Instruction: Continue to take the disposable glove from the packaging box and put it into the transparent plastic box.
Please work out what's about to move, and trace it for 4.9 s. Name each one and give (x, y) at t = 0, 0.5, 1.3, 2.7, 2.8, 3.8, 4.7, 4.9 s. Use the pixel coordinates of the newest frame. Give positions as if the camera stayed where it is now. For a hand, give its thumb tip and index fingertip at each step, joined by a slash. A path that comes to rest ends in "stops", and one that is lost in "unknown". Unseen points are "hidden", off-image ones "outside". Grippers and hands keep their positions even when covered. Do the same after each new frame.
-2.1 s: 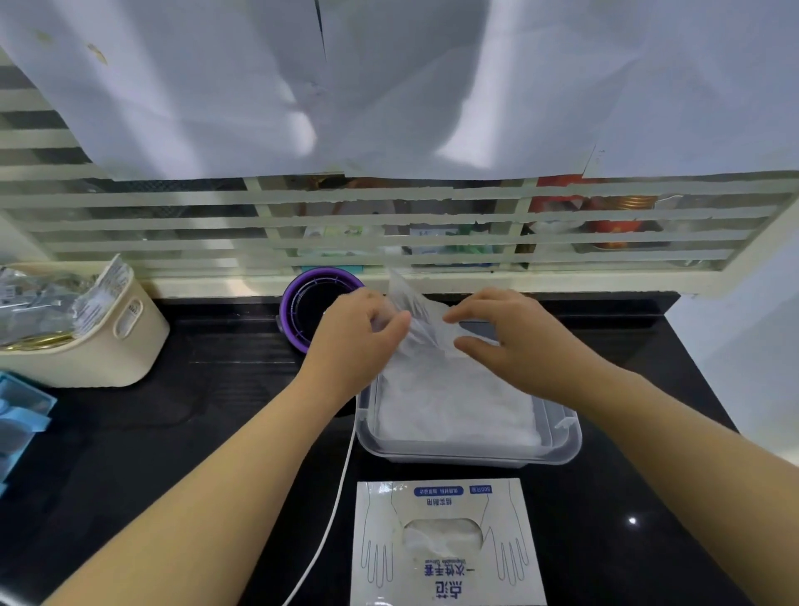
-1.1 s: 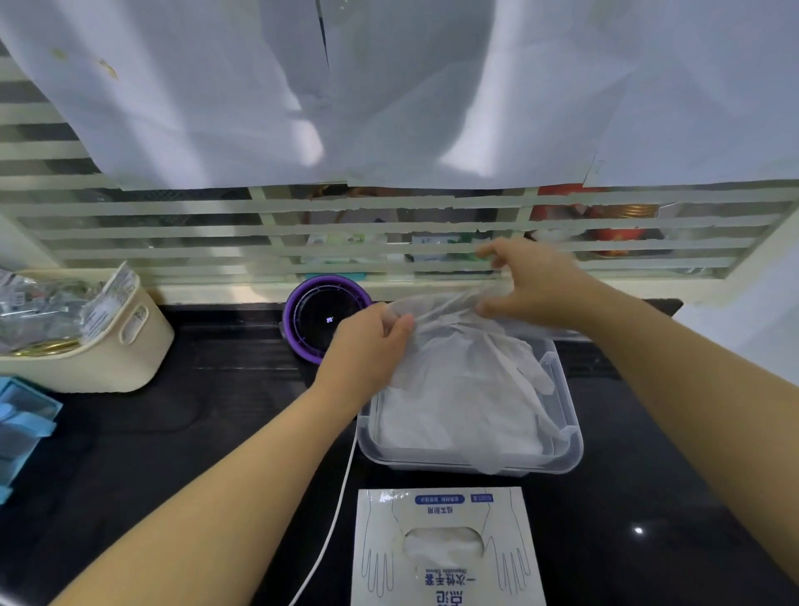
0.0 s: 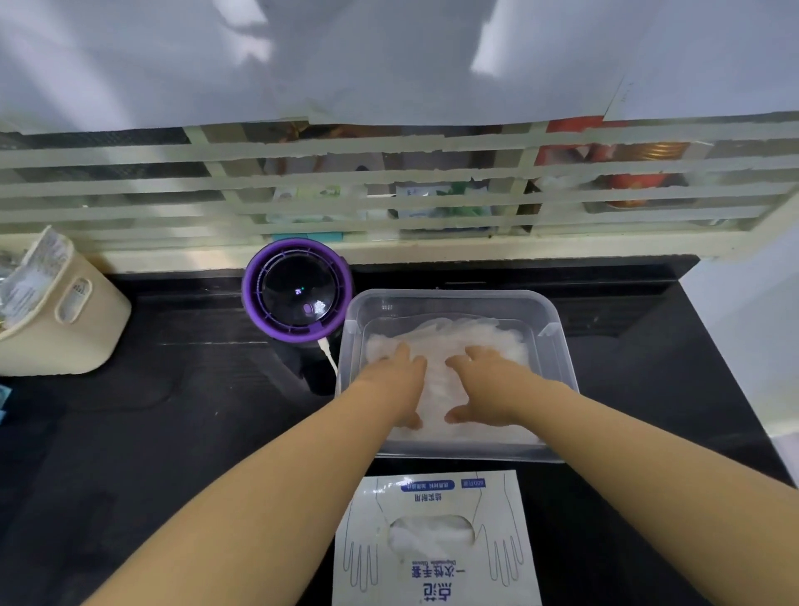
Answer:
translucent disposable glove: hidden hidden (417, 534) (458, 498) (452, 447) (446, 369) (445, 375) (441, 374)
left hand: (417, 419)/(419, 363) (412, 419)/(423, 366) (397, 584)/(417, 528) (258, 460)/(431, 397) (323, 378)/(427, 360) (424, 391)/(435, 368) (423, 418)/(446, 393) (410, 376)/(426, 362)
right hand: (443, 414)/(443, 357) (469, 414)/(455, 357) (452, 533)/(416, 510) (475, 424)/(470, 407) (482, 398)/(479, 387) (436, 376)/(431, 368) (446, 366)/(451, 341) (458, 409)/(451, 369)

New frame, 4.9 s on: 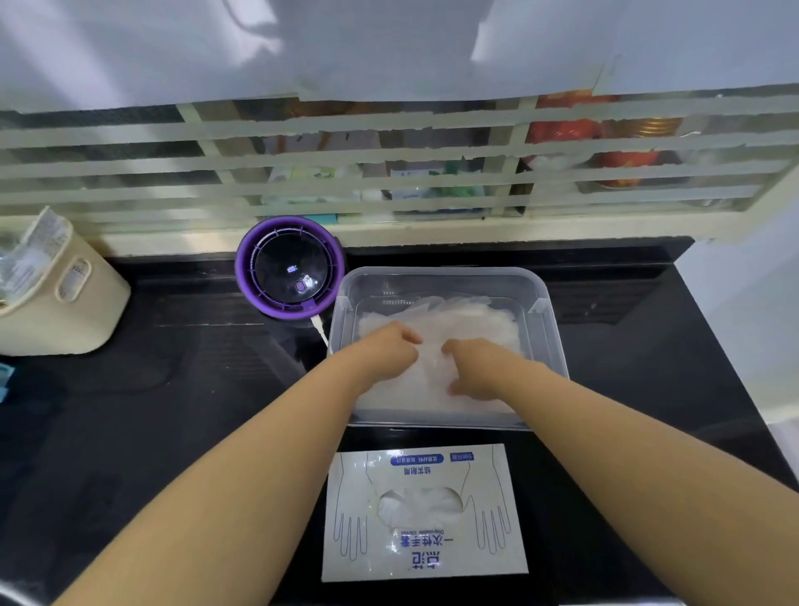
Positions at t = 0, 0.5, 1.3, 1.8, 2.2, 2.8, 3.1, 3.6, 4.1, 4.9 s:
translucent disposable glove: hidden hidden (406, 512) (396, 504) (403, 484) (439, 375) (440, 262) (431, 348) (438, 350) (440, 356)
left hand: (402, 353)/(419, 341) (395, 364)/(397, 346) (374, 562)/(405, 488) (377, 569)/(402, 469) (376, 570)/(395, 455) (340, 298)/(382, 311) (394, 235)/(405, 280) (400, 325)/(372, 275) (412, 384)/(422, 361) (410, 390)/(390, 361)
right hand: (450, 387)/(444, 349) (470, 404)/(448, 331) (444, 504)/(400, 485) (412, 510)/(416, 511) (406, 413)/(408, 411) (434, 313)/(427, 310) (465, 235)/(453, 214) (422, 376)/(408, 326) (438, 382)/(431, 357) (465, 361)/(454, 333)

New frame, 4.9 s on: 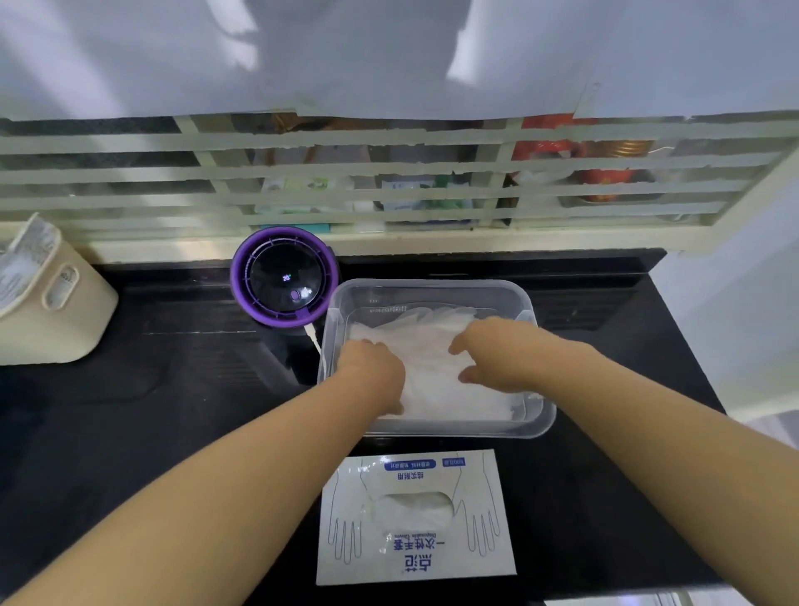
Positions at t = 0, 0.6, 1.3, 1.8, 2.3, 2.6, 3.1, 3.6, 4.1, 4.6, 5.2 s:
translucent disposable glove: hidden (403, 519) (391, 509) (402, 510) (393, 516) (392, 470) (429, 392) (414, 354) (417, 361) (424, 363) (424, 360)
left hand: (403, 396)/(382, 368) (388, 515)/(411, 493) (368, 555)/(400, 463) (367, 554)/(398, 462) (367, 559)/(390, 460) (367, 559)/(389, 469) (294, 316)/(360, 372) (365, 314)/(370, 316) (355, 325)/(370, 258) (391, 402)/(414, 360) (379, 403)/(409, 355)
right hand: (456, 367)/(445, 340) (450, 513)/(409, 506) (425, 524)/(421, 526) (409, 514)/(406, 473) (396, 482)/(402, 487) (403, 410)/(403, 424) (421, 323)/(417, 321) (422, 347)/(400, 296) (428, 410)/(412, 349) (410, 363)/(397, 339) (413, 371)/(396, 364)

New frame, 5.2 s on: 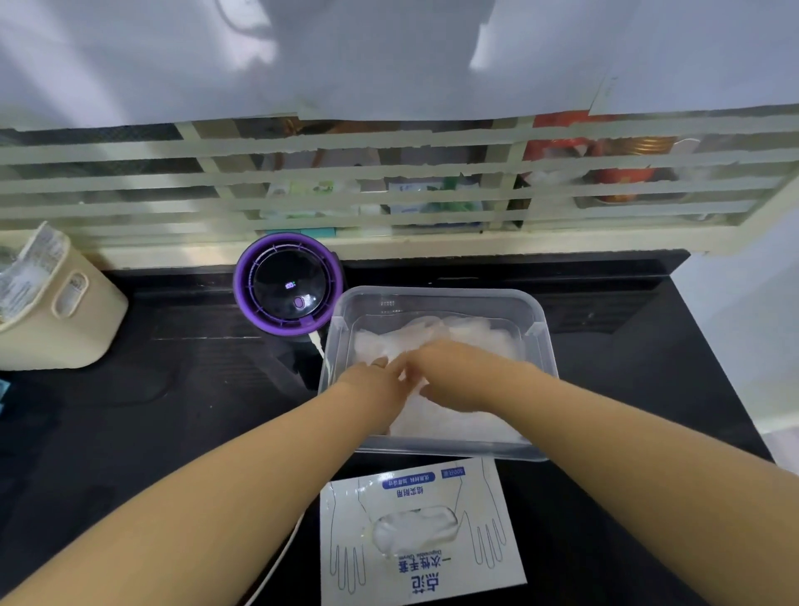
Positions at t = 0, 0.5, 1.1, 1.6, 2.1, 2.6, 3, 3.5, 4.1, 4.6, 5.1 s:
translucent disposable glove: hidden hidden hidden hidden (405, 529) (389, 538) (399, 494) (450, 413) (435, 369) stops
left hand: (385, 413)/(416, 363) (397, 374)/(412, 357) (382, 387)/(407, 346) (393, 418)/(430, 403) (371, 599)/(396, 482) (372, 596)/(400, 480) (378, 601)/(394, 489) (282, 350)/(419, 335) (382, 351)/(371, 308) (403, 403)/(413, 367) (402, 404)/(416, 356)
right hand: (420, 381)/(402, 372) (442, 421)/(432, 338) (478, 408)/(481, 419) (435, 525)/(411, 518) (435, 526)/(433, 522) (406, 531)/(404, 531) (439, 428)/(439, 441) (466, 327)/(464, 325) (434, 392)/(425, 341) (443, 400)/(433, 351) (460, 401)/(456, 354)

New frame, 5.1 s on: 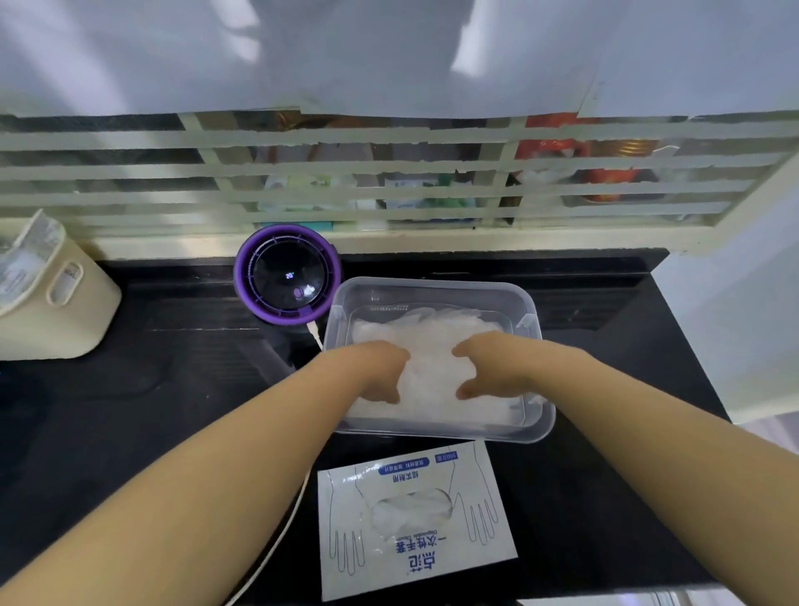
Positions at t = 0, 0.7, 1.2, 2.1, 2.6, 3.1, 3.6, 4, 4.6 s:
translucent disposable glove: hidden (398, 513) (392, 518) (382, 520) (413, 527) (416, 517) (409, 499) (372, 517) (428, 467)
left hand: (398, 392)/(411, 347) (354, 518)/(361, 478) (343, 596)/(375, 461) (345, 592)/(375, 459) (357, 593)/(388, 459) (356, 595)/(373, 467) (357, 597)/(378, 461) (366, 595)/(362, 517) (364, 585)/(387, 453)
right hand: (454, 388)/(450, 344) (427, 513)/(402, 493) (395, 508)/(399, 509) (376, 509)/(377, 506) (405, 516)/(399, 488) (441, 476)/(437, 488) (438, 510)/(434, 476) (397, 498)/(431, 536) (475, 447)/(458, 466)

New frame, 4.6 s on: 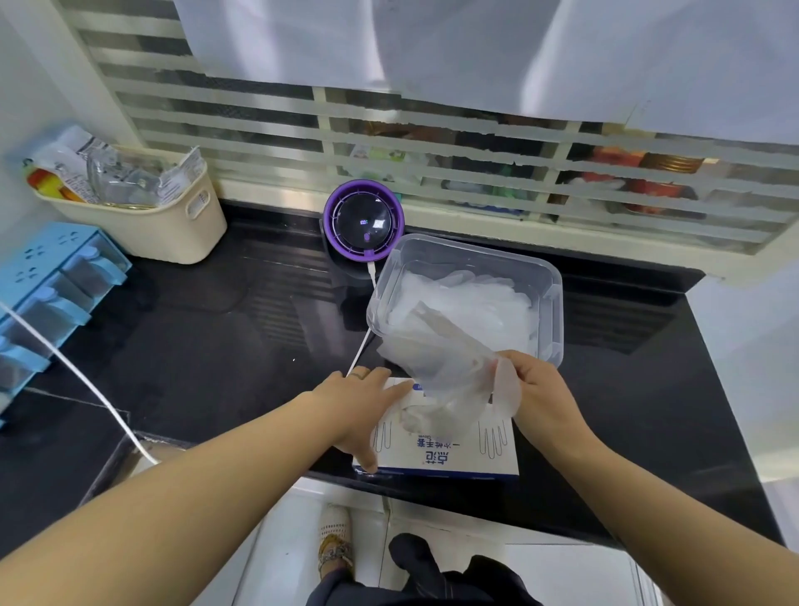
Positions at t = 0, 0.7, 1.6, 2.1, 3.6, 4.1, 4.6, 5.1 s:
translucent disposable glove: (447, 369) (435, 373) (406, 314) (479, 201) (459, 315) (473, 336) (463, 325) (489, 267)
left hand: (376, 462)/(413, 372) (424, 443)/(437, 413) (326, 227)/(417, 293) (462, 211)/(457, 212) (412, 275)/(417, 234) (444, 344)/(451, 311) (421, 353)/(443, 307) (471, 214)/(477, 257)
right hand: (488, 361)/(472, 372) (460, 382)/(448, 398) (480, 346)/(458, 337) (519, 287)/(511, 169) (442, 334)/(458, 291) (442, 322)/(455, 287) (466, 358)/(476, 337) (487, 187)/(492, 174)

